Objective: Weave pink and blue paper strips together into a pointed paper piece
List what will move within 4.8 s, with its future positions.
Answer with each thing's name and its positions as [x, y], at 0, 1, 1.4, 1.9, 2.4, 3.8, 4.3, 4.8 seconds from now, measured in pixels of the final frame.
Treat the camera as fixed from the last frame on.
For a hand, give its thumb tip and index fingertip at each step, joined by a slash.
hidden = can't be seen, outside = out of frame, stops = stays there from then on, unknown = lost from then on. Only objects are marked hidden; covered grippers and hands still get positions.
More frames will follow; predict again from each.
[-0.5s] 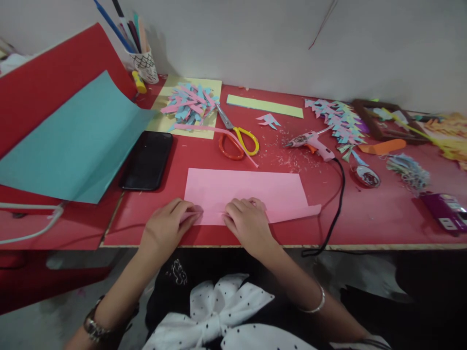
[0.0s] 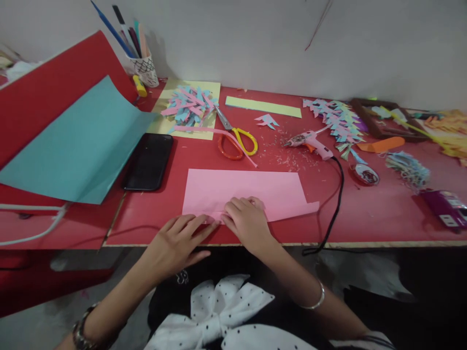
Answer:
pink paper sheet: [244, 195] [245, 196] [243, 196] [242, 197] [223, 197] [225, 188] [225, 188] [225, 194]
left hand: [206, 242]/[216, 224] [219, 251]/[224, 225] [220, 250]/[226, 224] [217, 249]/[223, 224] [218, 244]/[219, 220] [218, 241]/[215, 212] [217, 241]/[215, 214] [232, 213]/[227, 207]
right hand: [222, 214]/[225, 216] [234, 217]/[238, 216] [271, 211]/[276, 219] [291, 209]/[293, 218] [272, 208]/[274, 214] [222, 245]/[222, 212] [242, 229]/[240, 205] [244, 212]/[247, 208]

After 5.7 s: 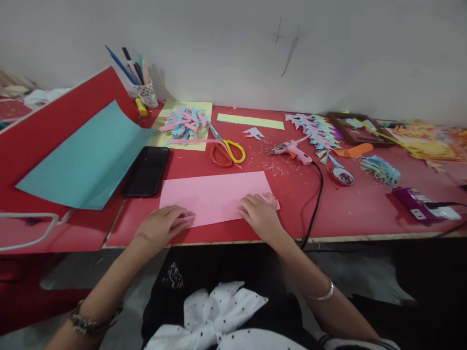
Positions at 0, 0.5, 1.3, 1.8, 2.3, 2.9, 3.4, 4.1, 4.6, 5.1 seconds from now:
left hand: [192, 219]/[188, 218] [218, 234]/[227, 218] [236, 251]/[237, 218] [226, 251]/[231, 218] [182, 252]/[192, 221] [178, 237]/[185, 214] [215, 248]/[222, 217] [214, 215]/[218, 210] [219, 207]/[214, 212] unknown
right hand: [238, 208]/[240, 211] [237, 208]/[240, 210] [248, 208]/[252, 209] [248, 208]/[254, 208] [248, 209]/[254, 209] [249, 209]/[254, 209] [258, 207]/[261, 208] [234, 215]/[231, 211] [236, 203]/[235, 208] [283, 190]/[276, 194]

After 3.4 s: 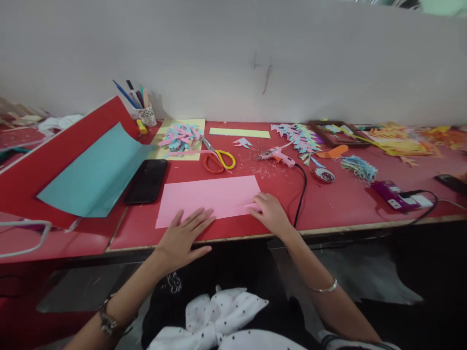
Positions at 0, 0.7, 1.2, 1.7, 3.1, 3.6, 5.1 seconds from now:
pink paper sheet: [210, 200] [213, 197] [215, 203] hidden [218, 207] [196, 218] [215, 203]
left hand: [210, 246]/[216, 217] [208, 216]/[212, 212] [212, 206]/[208, 212] unknown
right hand: [249, 207]/[252, 208] [227, 215]/[225, 211] [227, 202]/[226, 206] [265, 187]/[260, 191] [233, 191]/[235, 196] [250, 183]/[251, 192] [222, 234]/[223, 209]

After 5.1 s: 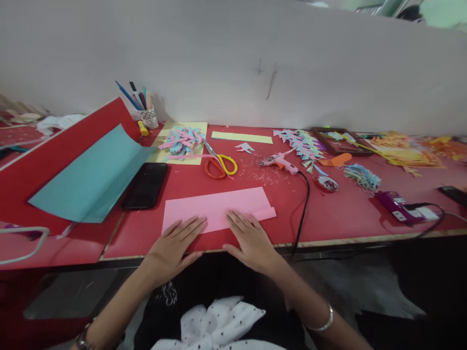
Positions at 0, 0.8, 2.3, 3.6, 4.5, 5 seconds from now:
pink paper sheet: [216, 211] [212, 213] [210, 218] [207, 207] [220, 207] [214, 213]
left hand: [200, 250]/[207, 223] [212, 232]/[216, 220] [212, 223]/[210, 232] [220, 210]/[217, 215] [219, 214]/[213, 217] [212, 216]/[203, 223]
right hand: [222, 244]/[223, 217] [235, 223]/[232, 218] [221, 227]/[219, 231] [225, 213]/[226, 218] [234, 211]/[234, 217] [255, 208]/[251, 214]

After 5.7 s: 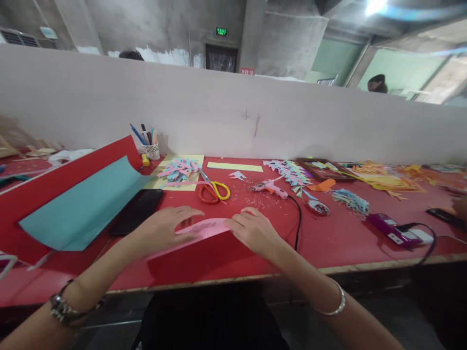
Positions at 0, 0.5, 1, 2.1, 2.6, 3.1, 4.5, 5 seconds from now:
pink paper sheet: [198, 233] [200, 245] [166, 254] [220, 233] [199, 282] [205, 231] [236, 256] [238, 257]
left hand: [201, 231]/[201, 222] [207, 223]/[200, 228] [182, 218]/[175, 230] [133, 207]/[116, 228] [205, 228]/[217, 226] [209, 227]/[203, 225] [163, 207]/[179, 197] [190, 234]/[195, 230]
right hand: [229, 226]/[224, 226] [221, 221]/[223, 227] [267, 204]/[265, 211] [260, 215]/[267, 226] [244, 223]/[241, 233] [212, 234]/[219, 207] [226, 241]/[224, 225] [231, 234]/[223, 226]

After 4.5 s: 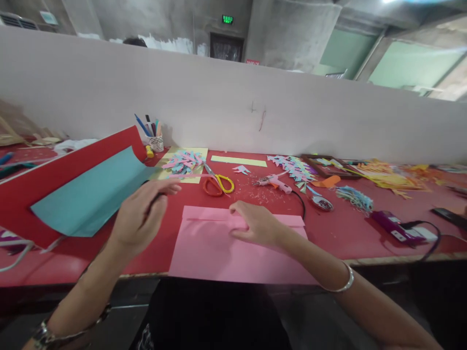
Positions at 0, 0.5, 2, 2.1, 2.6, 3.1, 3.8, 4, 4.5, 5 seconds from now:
pink paper sheet: [242, 247] [243, 248] [230, 276] [230, 280] [232, 279] [233, 282] [232, 280] stops
left hand: [172, 196]/[187, 187] [196, 225]/[201, 221] [183, 210]/[188, 212] [183, 211]/[187, 211] [185, 212]/[192, 209] [186, 214]/[191, 209] [199, 218]/[198, 210] [198, 219]/[199, 209] [205, 231]/[205, 217] [204, 231]/[206, 215]
right hand: [231, 232]/[229, 217] [236, 227]/[228, 219] [190, 209]/[195, 207] [190, 213]/[195, 206] [199, 200]/[206, 207] [201, 205]/[203, 210] [207, 208]/[210, 214] [213, 207]/[214, 212] [208, 213]/[212, 218] [215, 210]/[216, 218]

